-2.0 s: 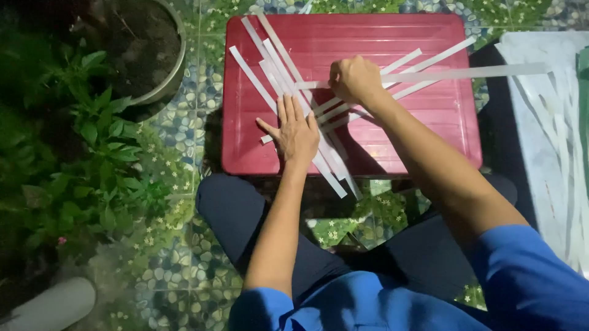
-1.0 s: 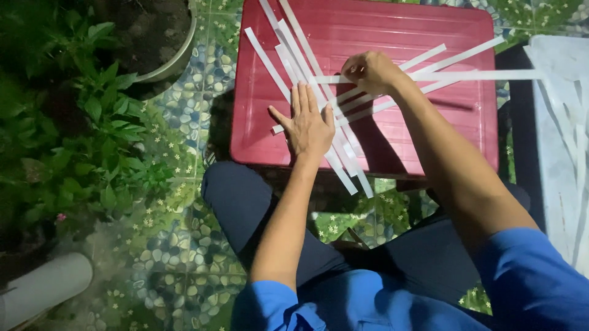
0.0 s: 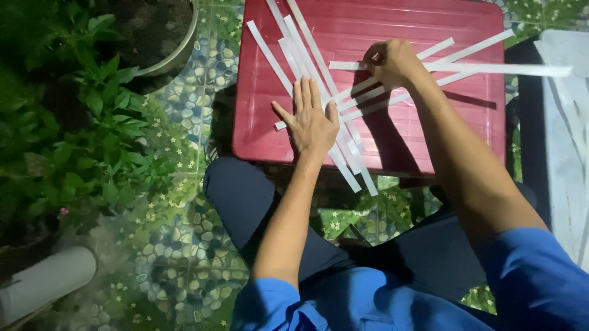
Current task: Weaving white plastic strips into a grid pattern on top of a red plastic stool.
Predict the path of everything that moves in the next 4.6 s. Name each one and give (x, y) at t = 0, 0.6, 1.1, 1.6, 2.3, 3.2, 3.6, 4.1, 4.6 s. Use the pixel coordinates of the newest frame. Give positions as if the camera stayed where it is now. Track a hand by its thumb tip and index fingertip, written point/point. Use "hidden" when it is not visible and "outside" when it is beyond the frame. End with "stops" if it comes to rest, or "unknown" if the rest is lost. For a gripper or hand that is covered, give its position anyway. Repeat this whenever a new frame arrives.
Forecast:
long white plastic strip: (446, 67) (430, 55) (433, 49) (417, 69) (412, 67) (408, 48) (395, 62) stops
left hand: (332, 101)/(311, 77) (331, 104)/(309, 80) (330, 112)/(308, 80) (331, 102)/(307, 79) (330, 102)/(306, 80) (327, 106)/(301, 86) (325, 123)/(319, 110) (302, 128)/(311, 125) (303, 127)/(312, 124)
right hand: (365, 64)/(364, 63) (356, 50)/(346, 47) (358, 55)/(354, 58) (350, 67)/(341, 68) (351, 76)/(343, 76) (340, 64)/(335, 73) (314, 63)/(310, 63) (289, 78)/(259, 45) (261, 60)/(267, 59)

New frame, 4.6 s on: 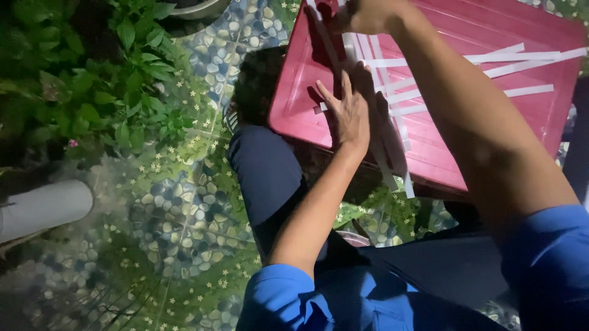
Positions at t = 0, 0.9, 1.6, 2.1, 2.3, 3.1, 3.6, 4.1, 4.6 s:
long white plastic strip: (467, 60) (480, 65) (473, 71) (473, 71) (460, 55) (452, 50) (443, 43) stops
left hand: (346, 111)/(355, 110) (363, 109)/(369, 98) (366, 111)/(370, 89) (375, 97)/(369, 84) (376, 98)/(369, 84) (381, 96)/(367, 68) (372, 99)/(375, 76) (376, 100)/(376, 79) (374, 95)/(346, 70)
right hand: (327, 25)/(331, 26) (351, 56)/(336, 11) (359, 48)/(350, 39) (363, 54)/(353, 19) (364, 63)/(352, 6) (435, 55)/(422, 57) (420, 45)/(417, 48) (424, 40)/(414, 42) (424, 42)/(413, 43)

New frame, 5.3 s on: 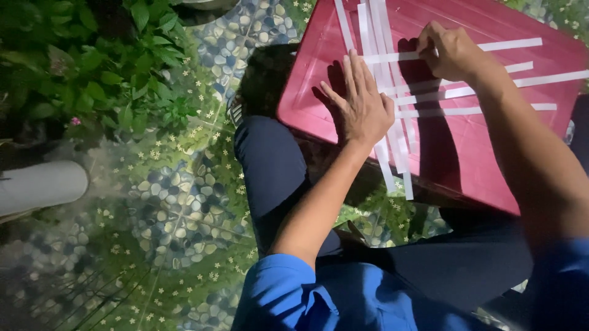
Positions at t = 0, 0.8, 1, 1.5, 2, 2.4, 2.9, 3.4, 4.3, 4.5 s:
long white plastic strip: (447, 52) (439, 63) (444, 63) (452, 74) (459, 76) (463, 78) (480, 68) stops
woven lattice of white plastic strips: (389, 99) (385, 97) (389, 98) (391, 100) (391, 101) (393, 102) (391, 101) (403, 102) (393, 97) (392, 95)
left hand: (382, 96)/(360, 58) (382, 91)/(359, 64) (384, 92)/(365, 66) (375, 91)/(377, 90) (373, 91)/(378, 90) (373, 88)/(377, 86) (372, 87)/(373, 87) (393, 83)/(399, 60) (366, 95)/(362, 67) (361, 95)/(358, 66)
right hand: (425, 52)/(422, 46) (399, 86)/(400, 69) (397, 80)/(398, 73) (398, 77)/(400, 82) (400, 79)/(402, 85) (396, 79)/(404, 90) (428, 106)/(430, 100) (438, 112)/(438, 99) (403, 128)/(403, 105) (386, 123)/(373, 105)

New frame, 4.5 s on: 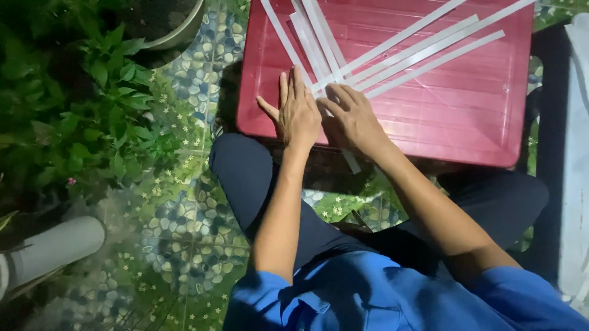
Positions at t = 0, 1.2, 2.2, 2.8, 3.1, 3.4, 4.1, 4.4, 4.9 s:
left hand: (307, 94)/(296, 69) (301, 101)/(294, 72) (309, 106)/(298, 73) (308, 89)/(295, 59) (312, 83)/(302, 55) stops
right hand: (336, 115)/(321, 101) (335, 136)/(327, 116) (345, 161)/(337, 147) (346, 153)/(339, 139) (333, 158)/(339, 137) (347, 138)/(347, 112) (335, 134)/(308, 69) (338, 132)/(307, 69) (343, 131)/(313, 63)

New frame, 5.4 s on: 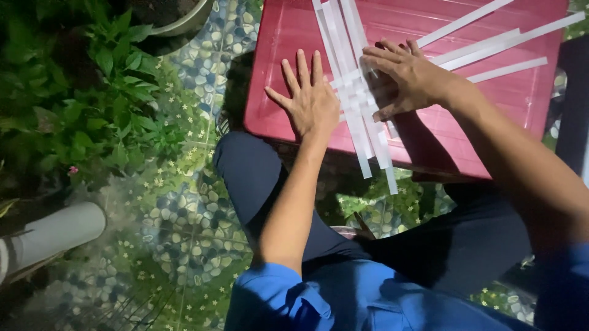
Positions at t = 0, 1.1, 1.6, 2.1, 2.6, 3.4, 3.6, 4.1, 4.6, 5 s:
woven lattice of white plastic strips: (354, 92) (354, 92) (354, 92) (354, 92) (354, 92) (369, 91) stops
left hand: (327, 83)/(315, 51) (325, 82)/(316, 51) (326, 83)/(316, 51) (328, 88)/(315, 52) (333, 85)/(322, 51) (362, 90)/(358, 65) (361, 88)/(355, 56) (358, 93)/(362, 61) (360, 93)/(363, 61) (355, 92)/(356, 71)
right hand: (380, 121)/(361, 58) (376, 119)/(353, 72) (369, 127)/(353, 73) (373, 117)/(353, 72) (369, 126)/(357, 78) (388, 117)/(374, 73) (386, 116)/(374, 73) (390, 119)/(383, 96) (389, 133)/(384, 111) (394, 132)/(384, 113)

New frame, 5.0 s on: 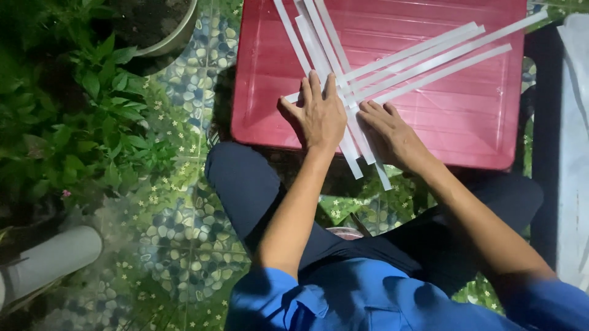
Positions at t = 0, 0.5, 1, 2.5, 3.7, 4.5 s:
right hand: (373, 131)/(361, 114) (371, 130)/(357, 114) (371, 107)/(358, 70) (365, 105)/(358, 94) (366, 113)/(346, 89) (363, 113)/(349, 93)

